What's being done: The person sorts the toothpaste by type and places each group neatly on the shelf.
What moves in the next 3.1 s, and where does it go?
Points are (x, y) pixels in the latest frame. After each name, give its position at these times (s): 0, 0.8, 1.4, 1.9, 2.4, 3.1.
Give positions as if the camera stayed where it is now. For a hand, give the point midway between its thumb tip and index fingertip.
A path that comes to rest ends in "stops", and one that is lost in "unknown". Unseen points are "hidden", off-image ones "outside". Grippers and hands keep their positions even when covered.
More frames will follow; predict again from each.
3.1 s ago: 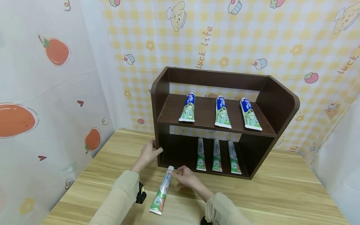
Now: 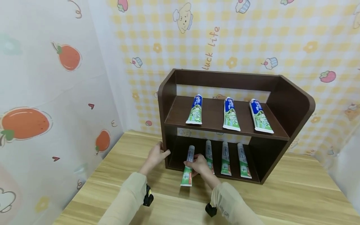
silver and green toothpaste tube: (188, 166) (186, 154) stops
right hand: (187, 161) (182, 152) (183, 151) (184, 153) (190, 156) (202, 164)

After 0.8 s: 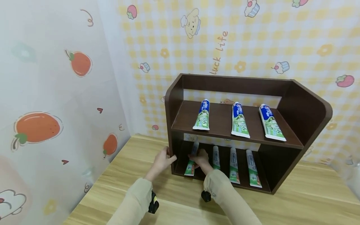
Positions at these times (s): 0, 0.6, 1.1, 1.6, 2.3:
right hand: (189, 157) (189, 156) (191, 158) (197, 162) (209, 170)

